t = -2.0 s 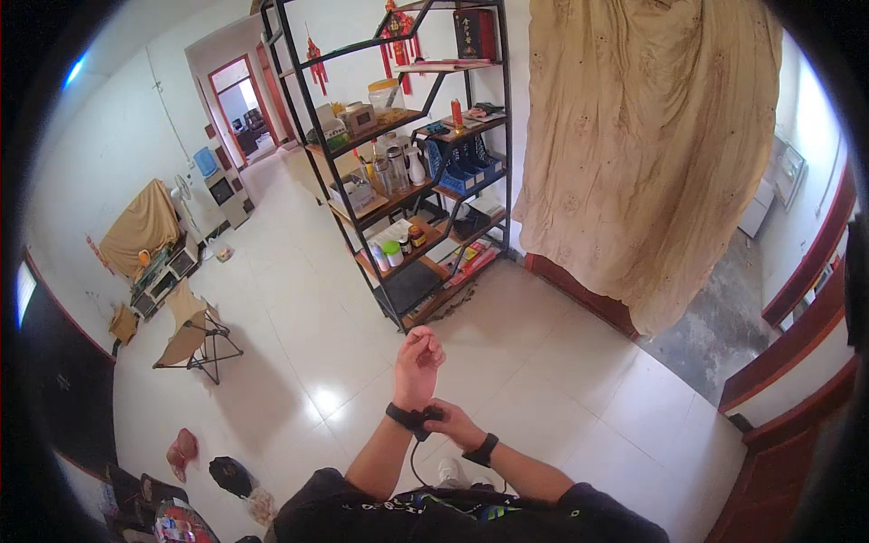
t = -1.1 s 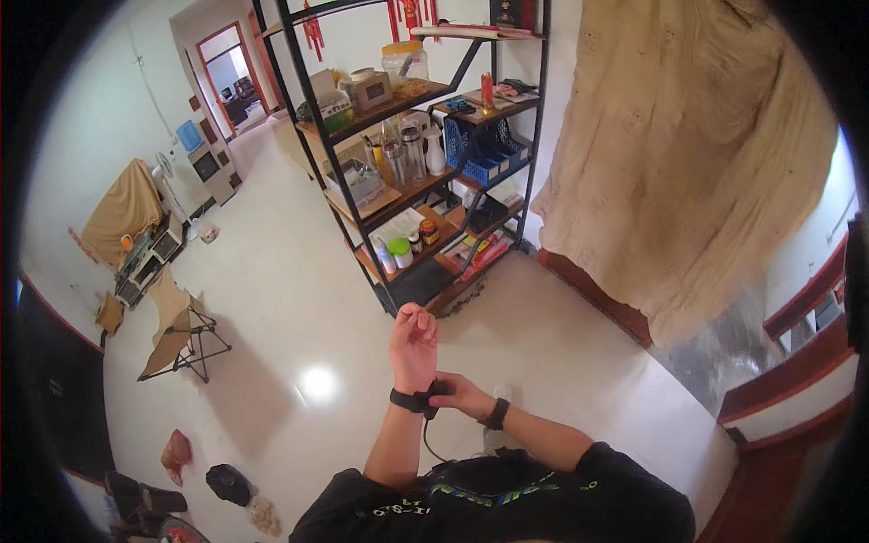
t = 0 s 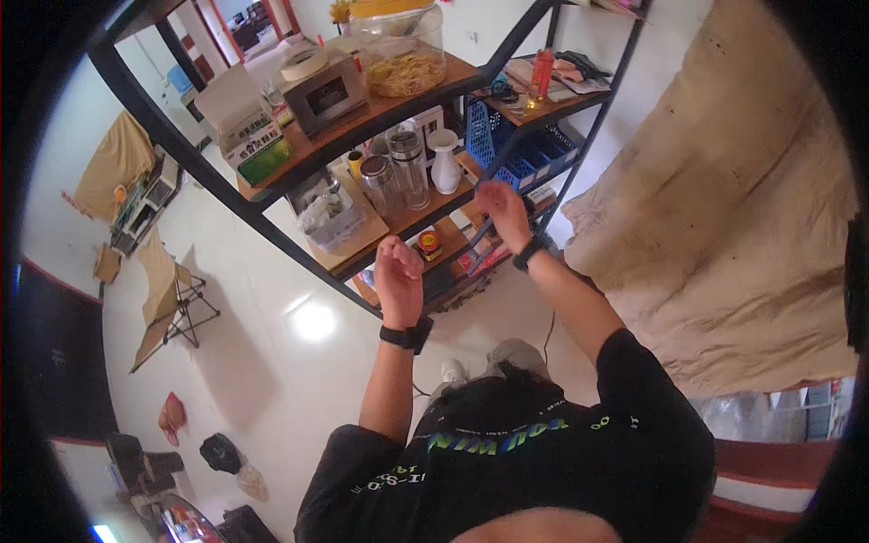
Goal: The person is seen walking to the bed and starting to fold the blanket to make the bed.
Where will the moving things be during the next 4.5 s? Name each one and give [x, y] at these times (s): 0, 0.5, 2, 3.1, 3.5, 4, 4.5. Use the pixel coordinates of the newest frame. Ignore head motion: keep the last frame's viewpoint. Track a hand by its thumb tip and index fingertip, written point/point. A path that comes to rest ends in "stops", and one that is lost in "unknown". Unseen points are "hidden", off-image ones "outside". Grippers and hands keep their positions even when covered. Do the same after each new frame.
left hand: [393, 248]/[402, 250] [435, 257]/[434, 257] [410, 176]/[367, 156] [386, 209]/[385, 202] [392, 201]/[394, 196] [413, 180]/[417, 177] [437, 188]/[442, 186]
right hand: [477, 200]/[481, 190] [437, 191]/[450, 159] [451, 197]/[457, 167] [431, 299]/[411, 278] [429, 288]/[413, 274] [449, 281]/[434, 265] [544, 116]/[548, 111]

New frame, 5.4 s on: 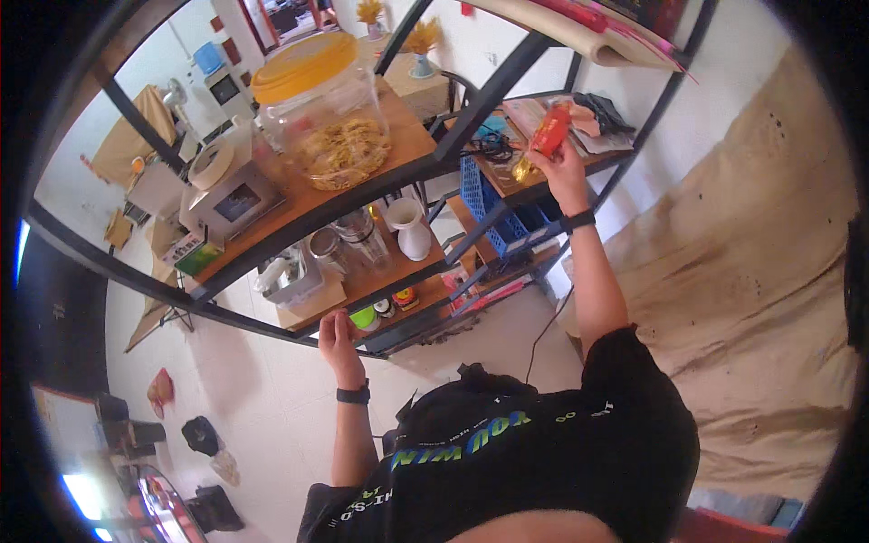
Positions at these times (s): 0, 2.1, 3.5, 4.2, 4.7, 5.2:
left hand: [338, 315]/[345, 314] [214, 371]/[213, 375] [246, 132]/[245, 134] [257, 97]/[258, 99] [286, 42]/[287, 44] [294, 18]/[296, 19]
right hand: [531, 150]/[542, 137] [290, 284]/[295, 285] [300, 107]/[302, 109] [308, 55]/[309, 57] [296, 23]/[295, 25] [291, 10]/[289, 11]

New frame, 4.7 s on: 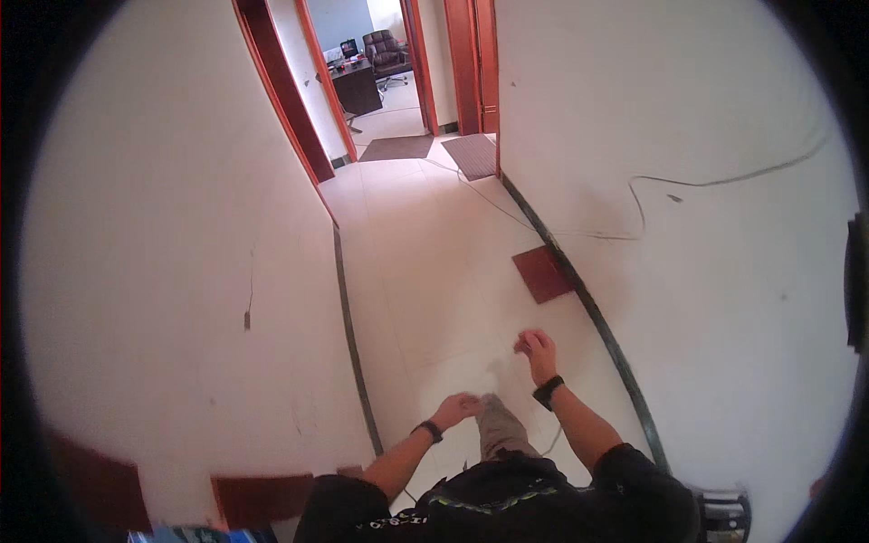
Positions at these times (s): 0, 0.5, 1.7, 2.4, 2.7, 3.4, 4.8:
left hand: [476, 412]/[474, 404] [468, 213]/[471, 214] [452, 93]/[455, 94] [495, 77]/[500, 79] [514, 69]/[517, 72] [576, 59]/[577, 59] [678, 104]/[677, 105]
right hand: [528, 336]/[521, 338] [448, 160]/[443, 161] [450, 72]/[447, 73] [505, 60]/[503, 60] [528, 65]/[527, 66] [557, 67]/[562, 70] [684, 126]/[686, 129]

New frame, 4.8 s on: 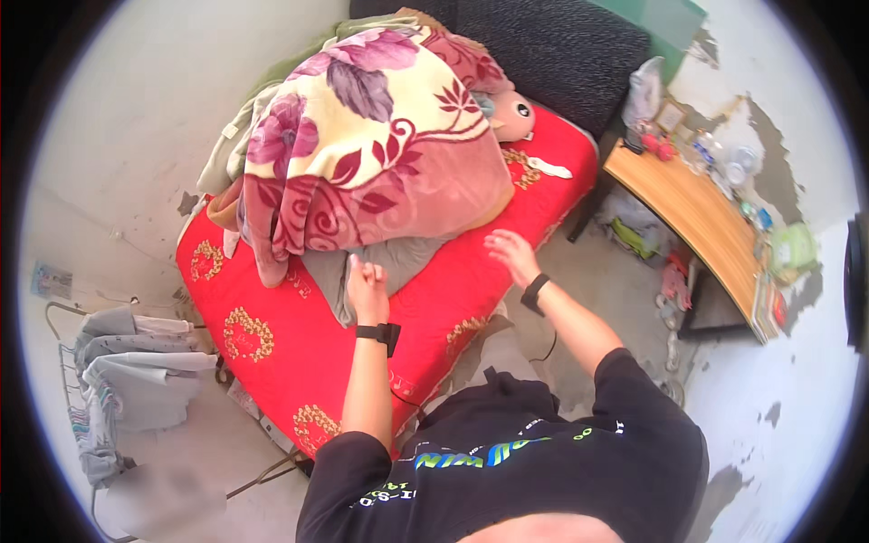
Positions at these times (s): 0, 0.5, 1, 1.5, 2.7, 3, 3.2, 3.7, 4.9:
pink floral blanket: [369, 147] [384, 126] [342, 121] [350, 172] [340, 212] [341, 182] [336, 182] [339, 216] [337, 225]
left hand: [353, 257]/[365, 264] [358, 228]/[348, 232] [307, 228]/[308, 224] [369, 273]/[349, 248] [288, 306]/[281, 299] [308, 265]/[314, 261] [280, 224]/[280, 218] [385, 286]/[374, 274] [288, 381]/[287, 397]
right hand: [489, 242]/[485, 234] [490, 141]/[502, 141] [351, 179]/[348, 171] [384, 377]/[383, 376] [423, 161]/[443, 149] [390, 168]/[396, 164] [386, 286]/[386, 289] [483, 278]/[484, 268] [539, 102]/[542, 96]

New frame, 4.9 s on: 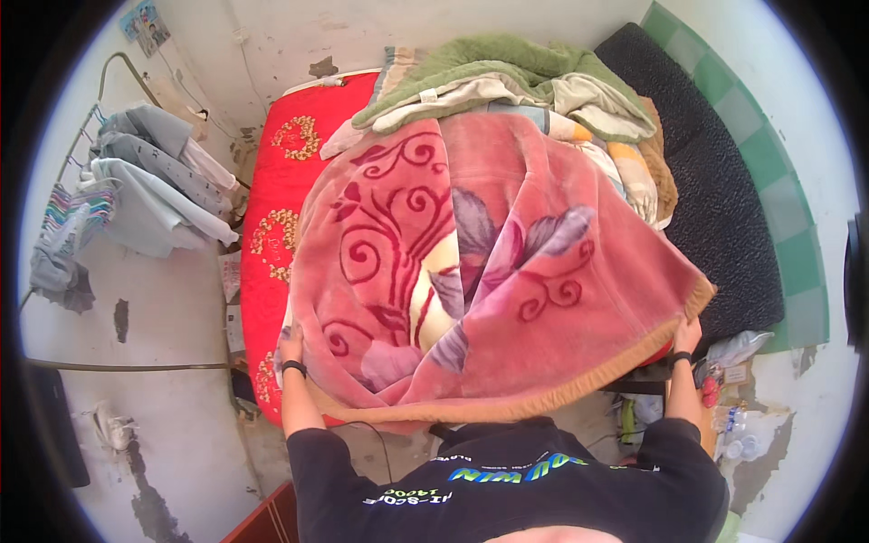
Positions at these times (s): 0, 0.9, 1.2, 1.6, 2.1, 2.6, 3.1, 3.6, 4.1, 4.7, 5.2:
pink floral blanket: [468, 271] [534, 286] [582, 272] [539, 263] [523, 257] [525, 268] [534, 262] [558, 261] [502, 282] [562, 252] [612, 246]
left hand: [298, 327]/[283, 333] [378, 524]/[381, 514] [409, 317]/[417, 320] [522, 409]/[501, 405] [516, 208]/[487, 194] [483, 375]/[466, 363] [533, 268]/[519, 264] [589, 300]/[575, 286] [483, 383]/[456, 379] [524, 371]/[514, 359] [516, 450]/[500, 458]
right hand: [684, 316]/[688, 310] [702, 261]/[696, 260] [678, 212]/[673, 206] [646, 238]/[641, 232] [636, 260]/[632, 254] [614, 274]/[611, 271] [601, 287]/[598, 280] [595, 300]/[588, 274] [602, 225]/[593, 227] [729, 103]/[718, 94] [656, 15]/[645, 14]

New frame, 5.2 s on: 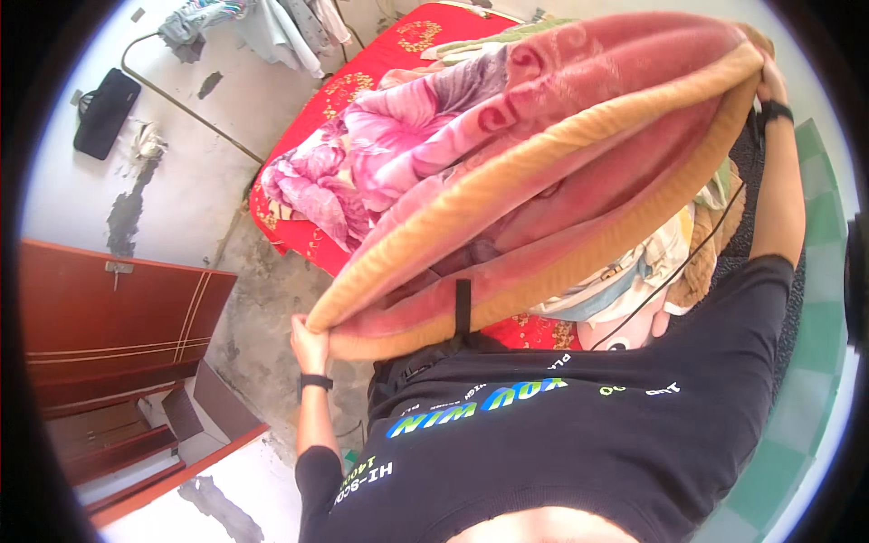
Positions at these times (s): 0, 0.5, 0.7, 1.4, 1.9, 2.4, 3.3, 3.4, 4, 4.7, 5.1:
pink floral blanket: [502, 176] [546, 173] [530, 190] [524, 184] [537, 200] [540, 214] [544, 212] [533, 210] [447, 174] [408, 115] [446, 151]
left hand: [329, 316]/[314, 308] [537, 360]/[553, 337] [599, 362]/[615, 328] [533, 317]/[546, 318] [407, 271]/[410, 269] [417, 296]/[421, 296] [438, 296]/[438, 297] [434, 298]/[433, 299] [303, 219]/[292, 215] [358, 211]/[390, 184] [350, 236]/[365, 236]

